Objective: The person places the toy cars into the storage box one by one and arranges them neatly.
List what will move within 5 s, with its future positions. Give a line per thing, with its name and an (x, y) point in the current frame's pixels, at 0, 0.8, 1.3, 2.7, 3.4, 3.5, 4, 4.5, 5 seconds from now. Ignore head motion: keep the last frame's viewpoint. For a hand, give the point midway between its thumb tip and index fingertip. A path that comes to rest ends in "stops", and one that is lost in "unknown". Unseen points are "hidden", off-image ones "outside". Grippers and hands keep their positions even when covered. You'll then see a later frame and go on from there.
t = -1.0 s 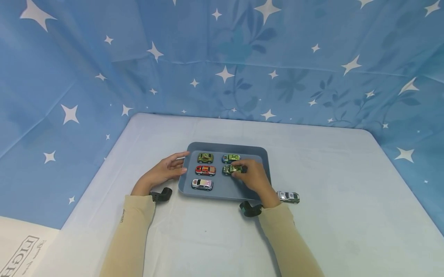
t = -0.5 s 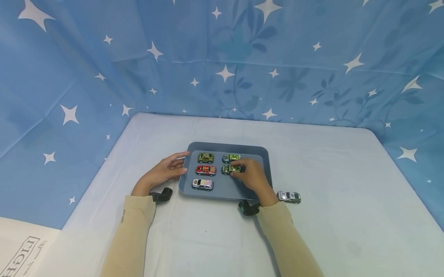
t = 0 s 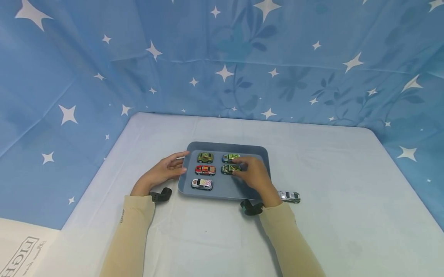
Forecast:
right hand: (237, 168) (244, 172) (251, 173) (274, 182) (284, 188) (285, 189) (288, 194) (291, 199) (293, 199)

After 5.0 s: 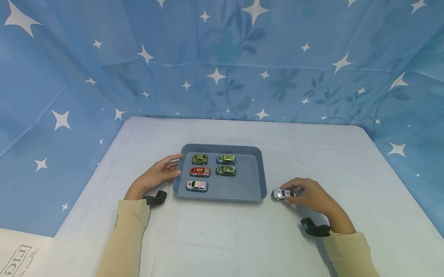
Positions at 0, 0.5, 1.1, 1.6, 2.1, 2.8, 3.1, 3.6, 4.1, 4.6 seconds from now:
silver toy car: (284, 195) (283, 192) (278, 190) (269, 188) (261, 187) (248, 187) (243, 186) (236, 186) (232, 186) (227, 187)
right hand: (286, 197) (286, 195) (279, 191) (272, 190) (264, 189) (250, 189) (245, 188) (238, 187) (233, 186) (229, 187)

